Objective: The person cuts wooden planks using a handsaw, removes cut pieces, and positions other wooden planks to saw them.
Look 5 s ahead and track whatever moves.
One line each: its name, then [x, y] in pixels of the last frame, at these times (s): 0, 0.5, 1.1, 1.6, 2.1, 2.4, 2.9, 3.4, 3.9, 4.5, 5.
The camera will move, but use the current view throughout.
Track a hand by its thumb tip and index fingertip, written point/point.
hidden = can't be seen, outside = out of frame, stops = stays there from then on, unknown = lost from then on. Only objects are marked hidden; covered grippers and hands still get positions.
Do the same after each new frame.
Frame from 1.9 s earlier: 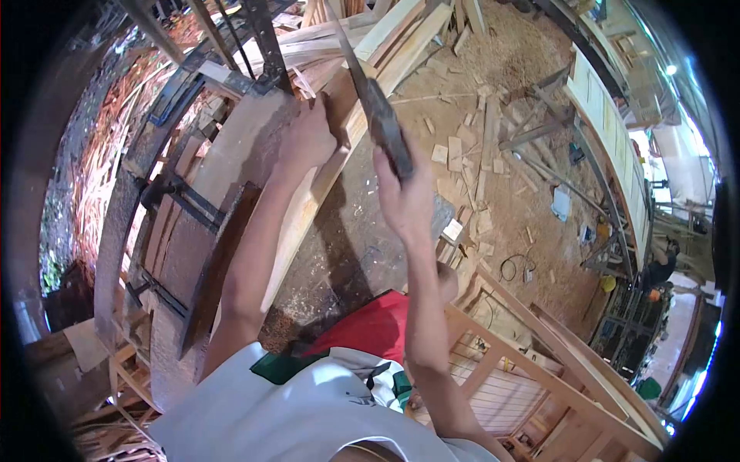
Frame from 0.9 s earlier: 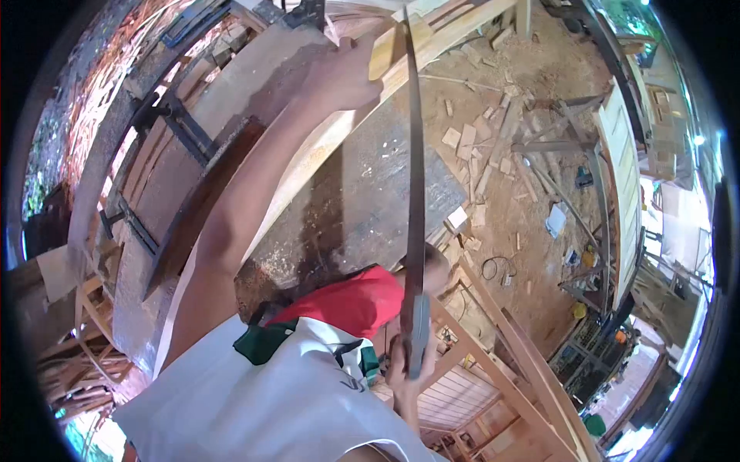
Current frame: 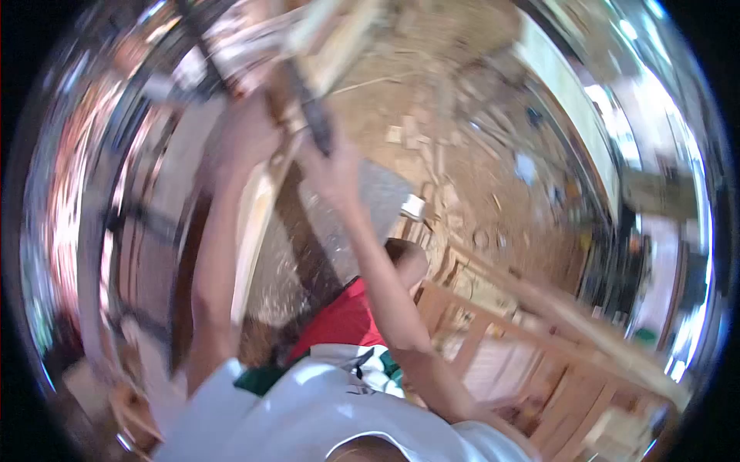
handsaw with dark wooden handle: [304, 95] [305, 71] [302, 74] [294, 72] [297, 89] [299, 93] [283, 50] [360, 214] [323, 144] [300, 105] [285, 65]
long pale wooden plank: [257, 196] [248, 205] [250, 208] [253, 207] [255, 199] [260, 183] [246, 229] [249, 204] stops
left hand: [276, 124]/[269, 99] [277, 120]/[273, 79] [280, 119]/[274, 79] [275, 123]/[260, 85] [273, 122]/[259, 87] [288, 124]/[271, 87] [280, 120]/[273, 85] [280, 126]/[259, 87] stops
right hand: [301, 132]/[320, 104] [306, 143]/[330, 108] [305, 144]/[325, 112] [302, 145]/[323, 113] [303, 144]/[324, 117] [302, 143]/[321, 119] [281, 129]/[311, 83] [402, 346]/[418, 310] [346, 214]/[361, 169] [315, 158]/[335, 121] [290, 99]/[307, 72]

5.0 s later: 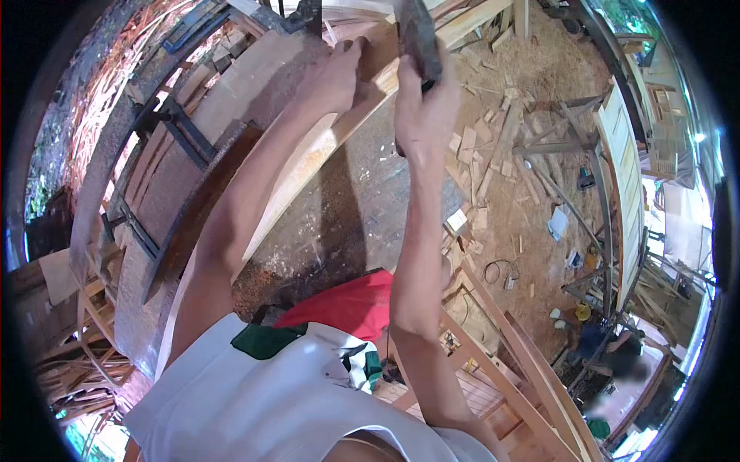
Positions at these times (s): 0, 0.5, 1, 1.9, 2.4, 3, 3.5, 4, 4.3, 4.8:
handsaw with dark wooden handle: [413, 25] [409, 117] [415, 230] [448, 41] [400, 241] [412, 183] [415, 35] [409, 173] [416, 72] [407, 71]
long pale wooden plank: [301, 152] [301, 153] [305, 151] [301, 154] [329, 158] [304, 153] [299, 158] stops
left hand: [364, 84]/[358, 41] [367, 83]/[362, 39] [366, 86]/[363, 40] [358, 85]/[353, 52] [375, 84]/[375, 41] [364, 84]/[360, 34] [355, 86]/[352, 44] [362, 86]/[357, 43] stops
right hand: [406, 62]/[430, 44] [401, 206]/[427, 174] [404, 348]/[432, 321] [409, 115]/[449, 79] [401, 320]/[437, 290] [403, 282]/[431, 249] [404, 88]/[431, 76] [398, 266]/[426, 236] [408, 119]/[438, 89] [396, 141]/[431, 115]

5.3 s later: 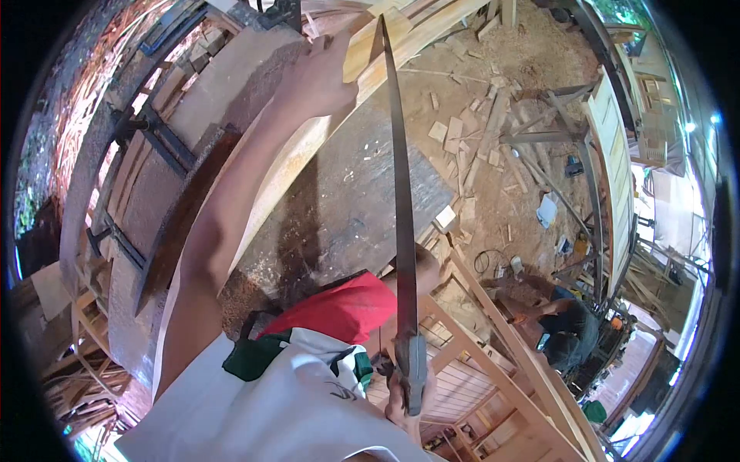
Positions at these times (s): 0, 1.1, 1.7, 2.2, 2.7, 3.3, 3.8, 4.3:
handsaw with dark wooden handle: [405, 237] [402, 72] [395, 14] [392, 94] [407, 217] [402, 217] [398, 58] [396, 52]
right hand: [398, 382]/[423, 358] [398, 131]/[428, 98] [388, 54]/[418, 24] [379, 165]/[416, 134] [395, 352]/[424, 324] [390, 345]/[415, 320] [388, 106]/[417, 78] [387, 118]/[410, 96]

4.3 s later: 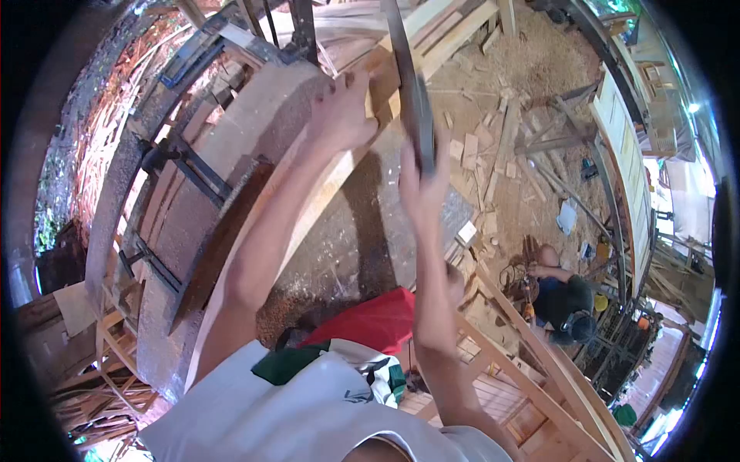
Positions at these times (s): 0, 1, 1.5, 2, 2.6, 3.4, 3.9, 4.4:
handsaw with dark wooden handle: [409, 87] [429, 295] [425, 284] [416, 270] [417, 273] [416, 271] [420, 269] [501, 212]
long pale wooden plank: [310, 191] [315, 176] [327, 179] [316, 189] [356, 144] [321, 169] [314, 139] [349, 140]
left hand: [372, 115]/[358, 64] [377, 116]/[362, 85] [384, 122]/[365, 85] [315, 211]/[295, 165] [344, 181]/[343, 129] [325, 198]/[305, 145] [412, 46]/[387, 4] [392, 95]/[380, 49]
right hand: [407, 147]/[426, 126] [433, 383]/[418, 383] [426, 357]/[415, 359] [410, 339]/[395, 337] [414, 340]/[399, 335] [417, 338]/[400, 333] [419, 342]/[402, 340] [469, 330]/[493, 305]

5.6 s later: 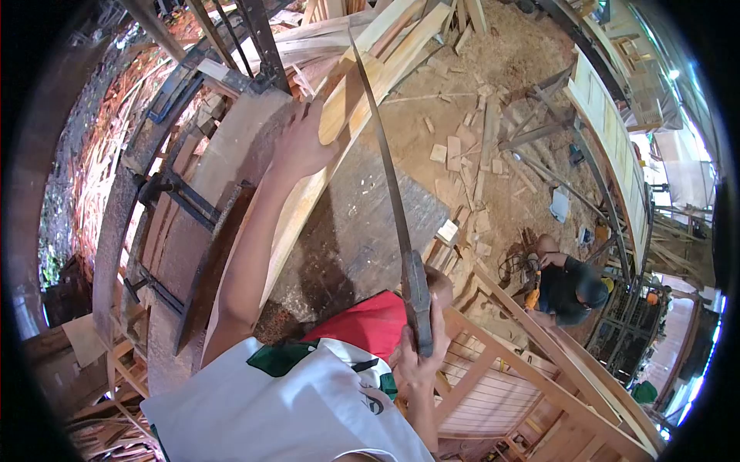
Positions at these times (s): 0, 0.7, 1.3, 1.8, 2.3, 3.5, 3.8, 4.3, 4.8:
handsaw with dark wooden handle: [400, 219] [401, 243] [402, 236] [385, 149] [356, 51] [511, 357] [551, 302] [347, 348] [288, 372]
long pale wooden plank: [289, 208] [294, 200] [292, 206] [292, 201] [286, 207] [290, 200] [271, 227] [260, 260] [268, 222]
left hand: [333, 144]/[319, 104] [337, 141]/[319, 91] [330, 145]/[317, 93] [333, 144]/[320, 88] [325, 143]/[314, 96] [289, 234]/[258, 205] [262, 273]/[222, 261] [220, 350]/[216, 349] [212, 344]/[213, 343]
right hand: [406, 327]/[433, 294] [408, 359]/[435, 323] [415, 355]/[436, 329] [389, 201]/[412, 164] [358, 88]/[380, 62] [503, 390]/[499, 388] [552, 368]/[556, 354] [457, 384]/[453, 357] [375, 368]/[346, 340]

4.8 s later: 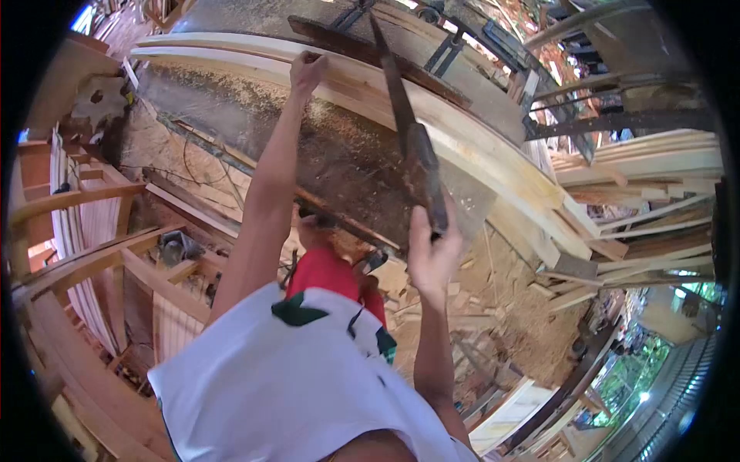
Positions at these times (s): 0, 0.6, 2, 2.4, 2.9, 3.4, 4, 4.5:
handsaw with dark wooden handle: [407, 127] [355, 113] [380, 166] [328, 64] [343, 112] [327, 77] [326, 75] [357, 116]
long pale wooden plank: [445, 125] [437, 121] [429, 111] [434, 109] [432, 113] [427, 110] [430, 111] [439, 112]
right hand: [419, 207]/[440, 182] [371, 175]/[390, 147] [404, 242]/[423, 204] [345, 98]/[354, 80] [359, 159]/[373, 127] [341, 104]/[351, 84] [342, 104]/[350, 82] [379, 169]/[391, 142]

